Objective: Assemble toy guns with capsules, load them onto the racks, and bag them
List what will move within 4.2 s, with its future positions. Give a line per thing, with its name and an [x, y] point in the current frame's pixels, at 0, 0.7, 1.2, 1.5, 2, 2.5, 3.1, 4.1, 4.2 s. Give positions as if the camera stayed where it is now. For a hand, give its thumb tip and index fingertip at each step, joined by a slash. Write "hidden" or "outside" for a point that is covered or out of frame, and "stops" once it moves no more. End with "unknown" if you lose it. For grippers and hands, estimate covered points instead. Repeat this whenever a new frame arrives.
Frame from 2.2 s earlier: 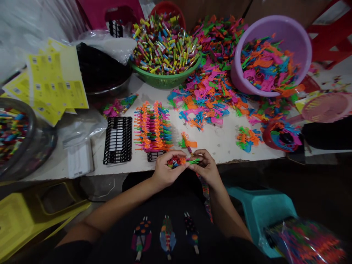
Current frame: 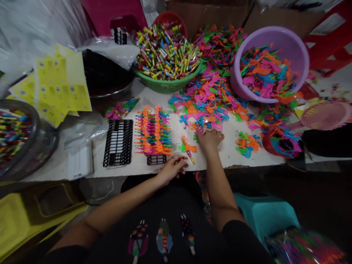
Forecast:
pink and blue toy gun: hidden hidden hidden hidden hidden [217, 127] [210, 142] [204, 137] [212, 133]
left hand: [188, 160]/[188, 159] [187, 159]/[188, 160] [188, 158]/[190, 155] [188, 159]/[192, 155] [192, 162]/[195, 157] [182, 165]/[183, 149] [193, 169]/[192, 158] [192, 169]/[193, 158] [189, 171]/[193, 163]
right hand: [196, 131]/[204, 133] [207, 127]/[205, 123] [193, 154]/[191, 155] [194, 156]/[193, 161] [194, 156]/[191, 160] [217, 128]/[220, 125] [211, 144]/[211, 150] [214, 138]/[218, 142] [217, 128]/[222, 130]

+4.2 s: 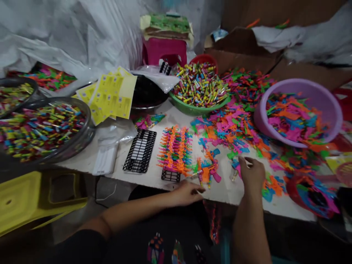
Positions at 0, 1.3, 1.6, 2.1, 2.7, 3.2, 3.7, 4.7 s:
blue and orange toy gun: hidden hidden hidden hidden hidden hidden [214, 153] [224, 179]
left hand: [204, 195]/[207, 188] [207, 187]/[210, 178] [208, 198]/[203, 169] [206, 194]/[212, 185] [205, 186]/[207, 186] [205, 183]/[205, 179] [210, 195]/[209, 188] [206, 191]/[206, 188]
right hand: [238, 158]/[243, 161] [224, 148]/[227, 143] [216, 178]/[217, 172] [211, 189]/[210, 182] [204, 200]/[198, 193] [210, 179]/[205, 171] [209, 155]/[217, 156] [231, 184]/[234, 173]

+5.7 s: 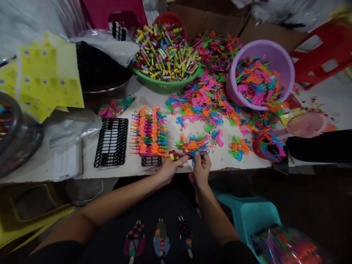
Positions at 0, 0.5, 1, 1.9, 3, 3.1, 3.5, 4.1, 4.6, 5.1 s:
blue and orange toy gun: [199, 153] [204, 160] [197, 152] [192, 145] [192, 145] [192, 145] hidden hidden hidden hidden
pink and blue toy gun: hidden hidden hidden [190, 155] [194, 160] [194, 160] [175, 146] stops
green and pink toy gun: hidden hidden hidden hidden hidden hidden hidden [216, 130] [200, 134] [194, 146]
left hand: [188, 156]/[187, 158] [188, 156]/[190, 158] [191, 161]/[189, 162] [187, 156]/[186, 151] [189, 163]/[188, 158] [189, 165]/[188, 159] [183, 158]/[181, 149] [186, 156]/[186, 153] [183, 155]/[184, 153] [187, 157]/[187, 153]
right hand: [197, 153]/[196, 157] [200, 162]/[199, 165] [197, 152]/[197, 158] [202, 150]/[200, 153] [193, 151]/[199, 160] [192, 151]/[198, 160] [200, 129]/[204, 134] [213, 133]/[212, 133] [202, 129]/[202, 133] [197, 149]/[197, 154]

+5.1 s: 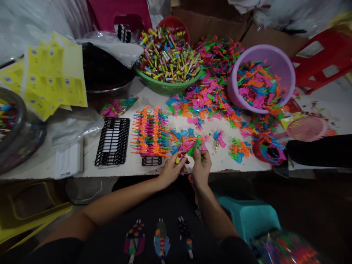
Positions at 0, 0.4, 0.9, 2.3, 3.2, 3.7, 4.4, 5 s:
pink and blue toy gun: [177, 144] [177, 144] [177, 144] [177, 144] [177, 144] [177, 144] [177, 144] [179, 171]
green and pink toy gun: [195, 147] [191, 151] [189, 151] [218, 137] stops
blue and orange toy gun: hidden hidden hidden [191, 148] [192, 151] [189, 167] [139, 169] [141, 170]
left hand: [187, 158]/[187, 154] [188, 160]/[188, 162] [190, 164]/[188, 166] [185, 158]/[184, 168] [186, 160]/[184, 170] [186, 175]/[187, 175] [138, 170]/[140, 165] [138, 167]/[140, 164]
right hand: [198, 150]/[197, 155] [194, 152]/[193, 157] [193, 153]/[192, 158] [192, 154]/[195, 161] [193, 157]/[197, 164] [197, 170]/[194, 170] [186, 146]/[189, 147] [177, 162]/[177, 157]

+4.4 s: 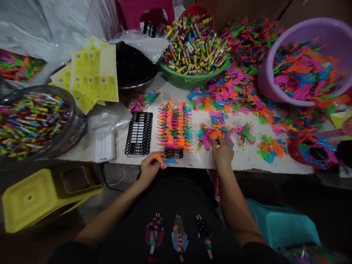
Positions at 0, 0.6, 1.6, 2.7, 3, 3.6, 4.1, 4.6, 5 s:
pink and blue toy gun: [204, 137] [215, 162] [178, 159] [174, 154] [171, 151] [174, 153] [175, 150] [176, 150] [179, 150]
right hand: [208, 140]/[211, 142] [201, 156]/[200, 150] [183, 160]/[179, 152] [183, 157]/[183, 155] [182, 155]/[182, 151] [183, 158]/[182, 157] [182, 155]/[182, 154] [181, 154]/[184, 154] [181, 154]/[183, 158]

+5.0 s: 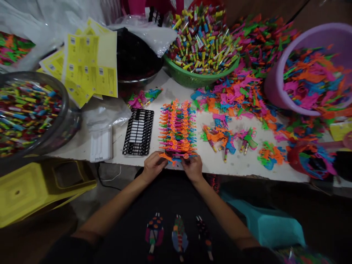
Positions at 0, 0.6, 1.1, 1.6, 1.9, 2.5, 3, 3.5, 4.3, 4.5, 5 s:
orange and green toy gun: [210, 135] [210, 135] [212, 135] [194, 153] [186, 152] [181, 146] [181, 146] hidden hidden hidden hidden
orange and blue toy gun: [220, 135] [220, 135] [220, 135] [220, 135] [220, 135] [220, 135] [221, 120] [192, 152] [173, 150] [174, 149] [176, 148]
pink and blue toy gun: [181, 155] [182, 144] [182, 144] [182, 144] [182, 144] hidden hidden hidden hidden hidden hidden
blue and orange toy gun: [169, 158] [173, 150] [174, 146] [174, 146] [174, 146] hidden hidden hidden hidden hidden hidden
left hand: [167, 160]/[168, 157] [170, 153]/[167, 152] [170, 154]/[168, 149] [169, 151]/[168, 147] [169, 152]/[168, 148] [171, 155]/[171, 153] [171, 162]/[172, 161] [186, 174]/[189, 166] [166, 155]/[165, 152] stops
right hand: [181, 157]/[184, 160] [182, 151]/[183, 153] [209, 141]/[212, 142] [190, 155]/[190, 150] [187, 154]/[188, 150] [202, 141]/[200, 138] [237, 129]/[241, 128] [204, 170]/[212, 171] [187, 156]/[184, 154] stops

